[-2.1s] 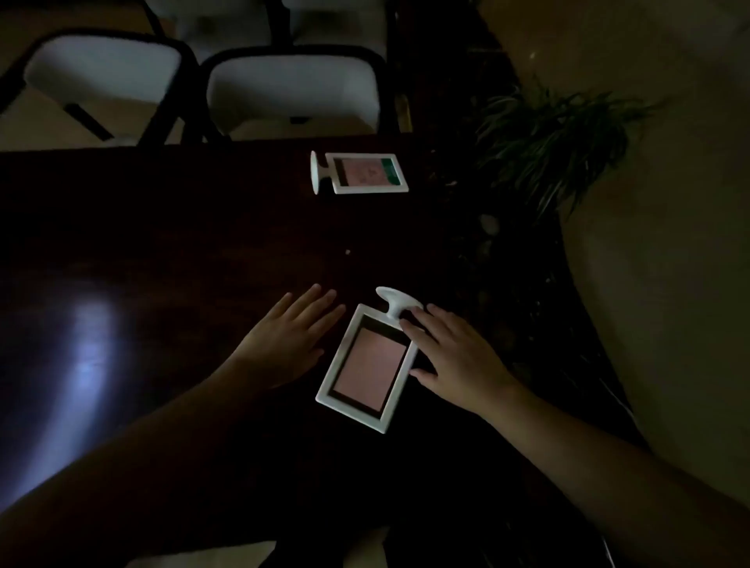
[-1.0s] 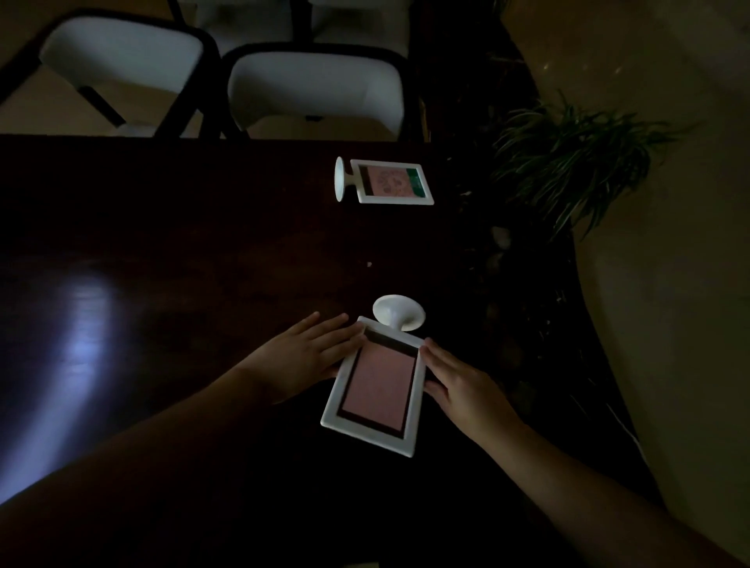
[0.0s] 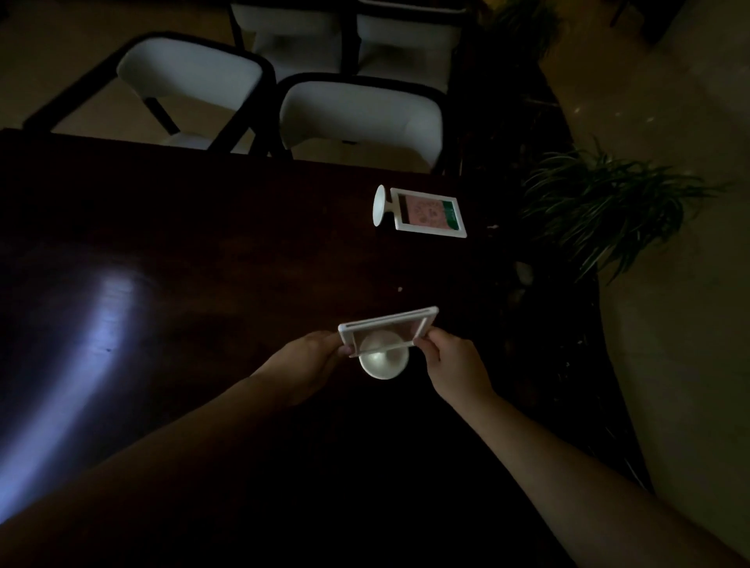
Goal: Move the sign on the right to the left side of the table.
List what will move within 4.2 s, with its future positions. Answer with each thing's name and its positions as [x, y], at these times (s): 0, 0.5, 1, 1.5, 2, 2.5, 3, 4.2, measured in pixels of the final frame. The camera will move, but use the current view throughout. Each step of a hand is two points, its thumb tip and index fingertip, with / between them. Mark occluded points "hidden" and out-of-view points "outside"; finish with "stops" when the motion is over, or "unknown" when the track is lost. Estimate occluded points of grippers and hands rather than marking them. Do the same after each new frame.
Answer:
white sign stand with pink card: [386, 337] [389, 331] [391, 330] [386, 328] [350, 335] [266, 355] [156, 378] outside
left hand: [348, 348]/[354, 347] [354, 383]/[341, 348] [384, 418]/[369, 363] [378, 405]/[369, 364] [352, 417]/[339, 376] [263, 440]/[254, 395] [137, 475]/[138, 424] outside
right hand: [420, 338]/[413, 338] [420, 349]/[424, 329] [414, 402]/[398, 358] [410, 407]/[393, 360] [385, 407]/[362, 366] [304, 423]/[278, 386] [186, 454]/[162, 412] [31, 367]/[11, 334]

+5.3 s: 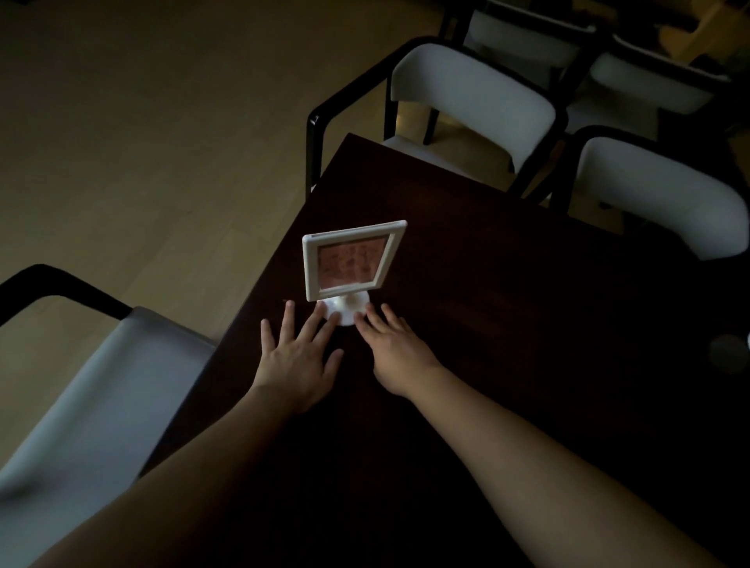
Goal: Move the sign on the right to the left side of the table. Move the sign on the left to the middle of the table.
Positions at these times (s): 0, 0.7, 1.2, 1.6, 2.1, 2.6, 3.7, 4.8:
white sign stand with pink card: [350, 267] [334, 272] stops
white sign stand with pink and green card: outside outside outside outside outside outside outside [730, 361]
left hand: [341, 349]/[334, 310] [355, 383]/[341, 329] [444, 440]/[426, 362] [536, 465]/[504, 390] outside/[718, 414] outside outside outside/[730, 405]
right hand: [380, 352]/[358, 308] [384, 381]/[383, 334] [472, 434]/[485, 379] [610, 469]/[626, 419] outside outside outside outside

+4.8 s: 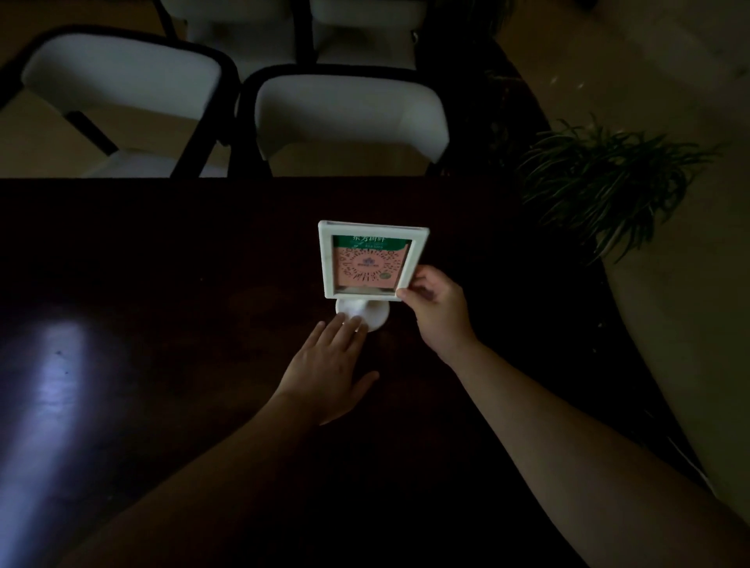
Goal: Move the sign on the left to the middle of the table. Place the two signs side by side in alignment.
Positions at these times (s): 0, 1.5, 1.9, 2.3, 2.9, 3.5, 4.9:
white sign stand with pink and green card: [370, 268] [308, 291] [222, 318] [107, 357] outside outside outside
left hand: [378, 371]/[362, 319] [318, 394]/[294, 344] [210, 434]/[197, 377] [65, 493]/[66, 423] outside outside outside
right hand: [400, 292]/[399, 280] [346, 381]/[322, 341] [235, 415]/[231, 373] [94, 471]/[109, 416] outside outside outside

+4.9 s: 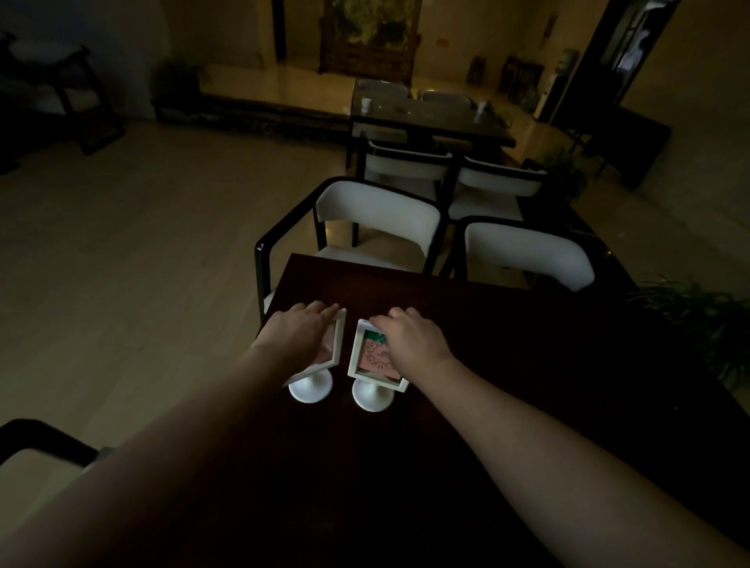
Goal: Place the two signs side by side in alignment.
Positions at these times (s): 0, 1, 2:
left hand: [325, 341]/[337, 298] [305, 325]/[340, 315] [300, 327]/[337, 316]

